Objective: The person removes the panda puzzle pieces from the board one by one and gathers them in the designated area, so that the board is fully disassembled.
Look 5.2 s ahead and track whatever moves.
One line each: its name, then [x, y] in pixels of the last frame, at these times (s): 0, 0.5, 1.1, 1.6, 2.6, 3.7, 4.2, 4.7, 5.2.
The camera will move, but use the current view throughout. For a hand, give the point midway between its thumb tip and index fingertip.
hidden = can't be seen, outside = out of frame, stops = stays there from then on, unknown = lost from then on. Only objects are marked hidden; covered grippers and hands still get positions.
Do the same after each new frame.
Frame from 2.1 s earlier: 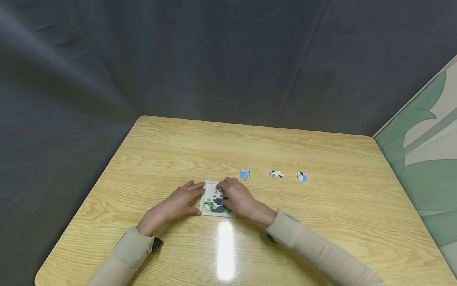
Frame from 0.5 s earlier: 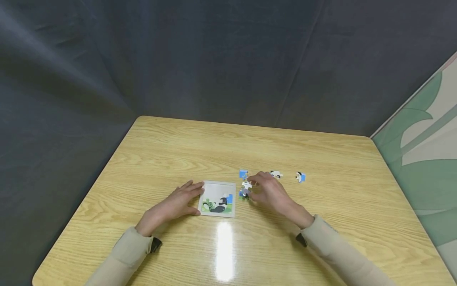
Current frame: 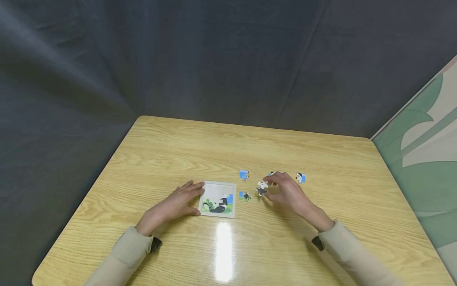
white and black panda puzzle piece: [262, 188] [273, 193] [278, 198] stops
blue and black puzzle piece: [226, 199] [226, 199] [226, 199] [226, 199] [226, 199] [227, 200] [227, 198] [227, 199] [235, 195]
right hand: [270, 188] [281, 194] [285, 198] [285, 199] [285, 196] [233, 201] [233, 201] [233, 201] [241, 195]

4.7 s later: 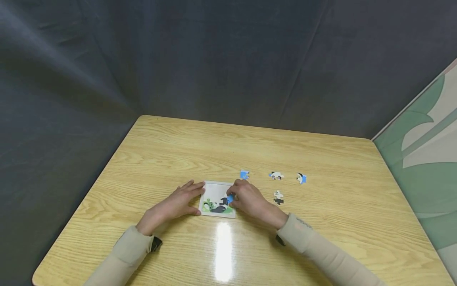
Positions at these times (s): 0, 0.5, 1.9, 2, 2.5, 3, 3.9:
blue and black puzzle piece: [227, 199] [236, 195] [294, 196] [297, 198] [305, 200] stops
right hand: [233, 201] [241, 195] [301, 198] [304, 199] [312, 202] stops

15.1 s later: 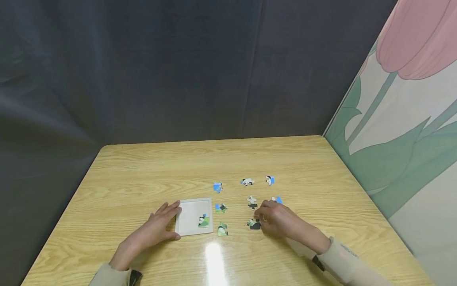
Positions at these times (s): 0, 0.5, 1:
right hand: [264, 219] [250, 212] [222, 213]

